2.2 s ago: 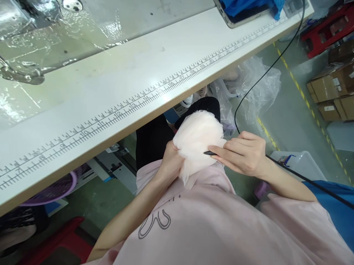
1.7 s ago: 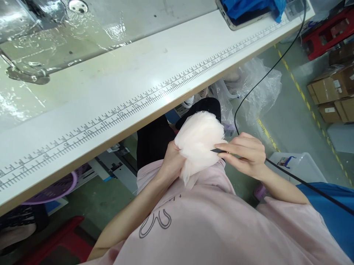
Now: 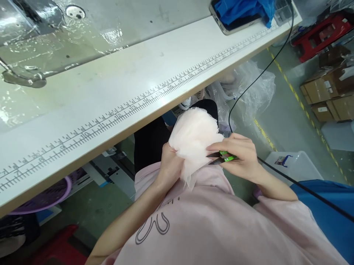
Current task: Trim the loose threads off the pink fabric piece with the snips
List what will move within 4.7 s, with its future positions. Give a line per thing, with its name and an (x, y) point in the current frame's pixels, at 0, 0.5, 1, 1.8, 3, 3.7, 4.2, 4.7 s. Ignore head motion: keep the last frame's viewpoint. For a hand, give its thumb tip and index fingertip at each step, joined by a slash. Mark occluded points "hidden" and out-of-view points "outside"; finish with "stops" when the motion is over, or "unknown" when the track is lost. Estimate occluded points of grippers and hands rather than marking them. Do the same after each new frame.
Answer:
pale pink fabric piece: (195, 140) (196, 142) (204, 151) (202, 150) (202, 146) (202, 148) (200, 147) (204, 157)
green-handled thread snips: (222, 157) (222, 142) (223, 129) (222, 148) (222, 169) (220, 171) (223, 164) (218, 131)
left hand: (195, 149)/(195, 142) (197, 148)/(197, 146) (205, 156)/(203, 151) (204, 157)/(203, 146) (205, 152)/(203, 150) (202, 153)/(202, 152) (201, 153)/(201, 151) (205, 158)/(205, 151)
right hand: (221, 154)/(209, 151) (214, 143)/(210, 144) (209, 131)/(212, 135) (219, 153)/(217, 140) (221, 155)/(212, 156) (220, 155)/(213, 159) (218, 152)/(214, 154) (207, 133)/(208, 135)

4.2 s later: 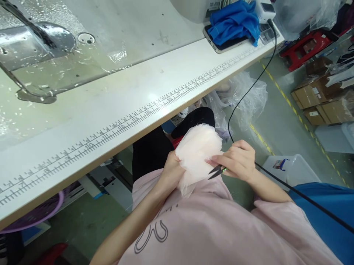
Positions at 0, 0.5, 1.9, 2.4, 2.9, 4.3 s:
pale pink fabric piece: (198, 154) (202, 163) (198, 154) stops
green-handled thread snips: (220, 170) (214, 138) (214, 155) (212, 157) (213, 158) (219, 160)
left hand: (200, 160)/(199, 157) (203, 165)/(203, 158) (201, 157)/(199, 149) (200, 158)/(199, 149) (202, 158)/(200, 151) (201, 159)/(199, 148)
right hand: (215, 158)/(211, 160) (204, 140)/(205, 142) (210, 160)/(208, 147) (210, 160)/(208, 149) (211, 161)/(208, 151) (216, 162)/(214, 152)

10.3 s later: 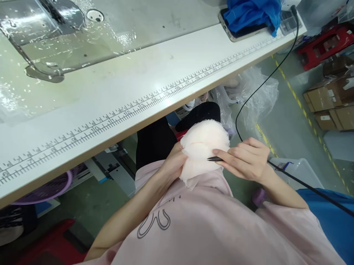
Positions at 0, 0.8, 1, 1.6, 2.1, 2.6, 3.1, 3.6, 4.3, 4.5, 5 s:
pale pink fabric piece: (204, 150) (203, 150) (203, 150) (203, 150) (203, 151) (203, 154) (202, 148) (198, 146) stops
green-handled thread snips: (219, 159) (222, 158) (218, 158) (216, 157) (228, 153) (220, 129) (237, 120) (226, 146) (222, 149) (225, 146) (220, 150)
left hand: (204, 151)/(204, 141) (203, 150)/(203, 140) (204, 151)/(203, 141) (205, 151)/(204, 141) (203, 149)/(202, 139) (205, 155)/(202, 143) (201, 148)/(199, 140) (200, 145)/(198, 138) (202, 147)/(198, 139) stops
right hand: (217, 160)/(216, 150) (220, 159)/(219, 150) (215, 159)/(214, 150) (213, 159)/(211, 150) (217, 160)/(218, 144) (206, 131)/(210, 136) (227, 123)/(225, 118) (222, 150)/(222, 138) (219, 150)/(219, 140) (220, 150)/(221, 138) (218, 154)/(215, 142)

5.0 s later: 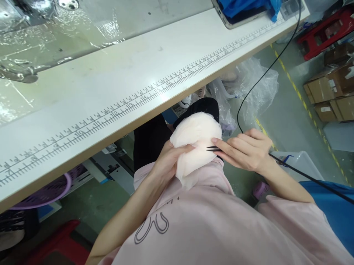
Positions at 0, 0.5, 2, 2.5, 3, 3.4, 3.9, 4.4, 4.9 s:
pale pink fabric piece: (195, 144) (195, 145) (198, 147) (200, 149) stops
green-handled thread snips: (218, 149) (222, 156) (215, 135) (212, 135) (218, 132) (223, 135) (219, 137) (226, 111) (211, 128)
left hand: (198, 147)/(194, 138) (198, 147)/(194, 137) (199, 149)/(199, 140) (200, 150)/(202, 139) stops
right hand: (216, 152)/(213, 141) (216, 160)/(213, 143) (209, 138)/(215, 132) (206, 138)/(212, 134) (210, 134)/(213, 134) (218, 138)/(222, 135) (209, 142)/(209, 133) (219, 112)/(218, 115) (199, 136)/(199, 114)

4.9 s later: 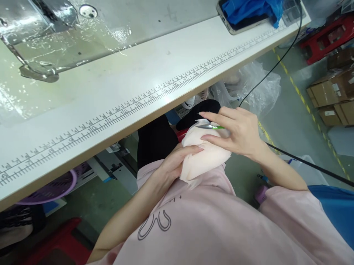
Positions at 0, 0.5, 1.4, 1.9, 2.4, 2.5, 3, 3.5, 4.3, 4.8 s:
green-handled thread snips: (213, 127) (219, 120) (220, 129) (220, 129) (221, 126) (224, 128) (219, 135) (220, 135) (219, 145) (202, 175)
left hand: (205, 150)/(205, 140) (205, 149)/(204, 137) (203, 149)/(202, 133) (203, 149)/(204, 134) (204, 150)/(205, 139) (203, 150)/(205, 137) (204, 152)/(204, 135) (205, 150)/(205, 136) (205, 150)/(204, 140) (201, 150)/(197, 146)
right hand: (202, 135)/(202, 114) (205, 125)/(202, 112) (217, 134)/(212, 119) (218, 133)/(212, 120) (220, 129)/(213, 117) (222, 133)/(214, 121) (218, 138)/(212, 130) (220, 138)/(213, 130) (213, 141)/(210, 142) (198, 161)/(210, 167)

